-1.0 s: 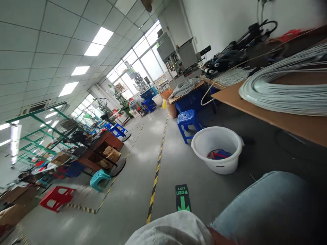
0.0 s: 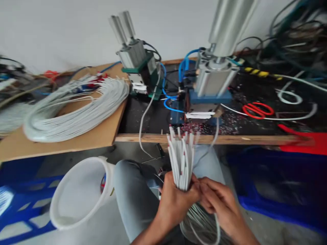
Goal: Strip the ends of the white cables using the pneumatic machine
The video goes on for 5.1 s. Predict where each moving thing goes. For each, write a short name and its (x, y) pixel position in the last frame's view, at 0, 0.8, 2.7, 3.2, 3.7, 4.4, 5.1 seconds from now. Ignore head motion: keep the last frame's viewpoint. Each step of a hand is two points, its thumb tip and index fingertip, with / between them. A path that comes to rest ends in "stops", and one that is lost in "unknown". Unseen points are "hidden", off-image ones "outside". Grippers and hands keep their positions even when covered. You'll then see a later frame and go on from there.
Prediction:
bundle of white cables: (182, 167) (171, 166) hidden hidden (155, 171) (171, 175) (160, 173)
single white cable: hidden (211, 232) (204, 159) (208, 173) (206, 192) (182, 166) hidden
left hand: (202, 186)/(201, 190) (191, 174)/(188, 182) unknown

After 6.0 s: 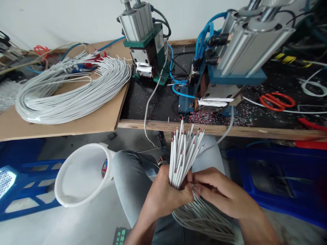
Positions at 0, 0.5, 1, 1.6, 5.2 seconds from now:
bundle of white cables: (182, 160) (166, 158) (170, 156) (170, 153) hidden
single white cable: (189, 175) (189, 172) (191, 170) (190, 169) (211, 148)
left hand: (190, 188)/(191, 185) (188, 169)/(187, 176) (190, 166)/(188, 170) (190, 164)/(186, 172) unknown

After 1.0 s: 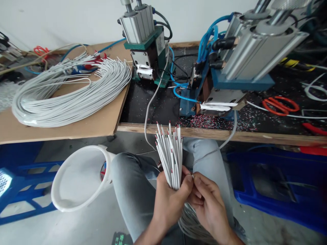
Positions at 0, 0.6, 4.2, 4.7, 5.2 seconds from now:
single white cable: (193, 178) (193, 176) (214, 155) (214, 174) (191, 175)
right hand: (196, 176)/(197, 194) (194, 176)/(193, 192) (219, 121)/(215, 112) (214, 158)/(221, 146) (199, 170)/(192, 161)

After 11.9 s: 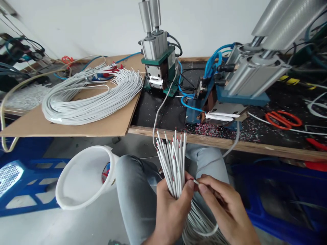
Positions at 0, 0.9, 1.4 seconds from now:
single white cable: (214, 230) (215, 244) (206, 239)
right hand: (197, 187)/(194, 197) (202, 191)/(193, 191) (194, 187)/(188, 188)

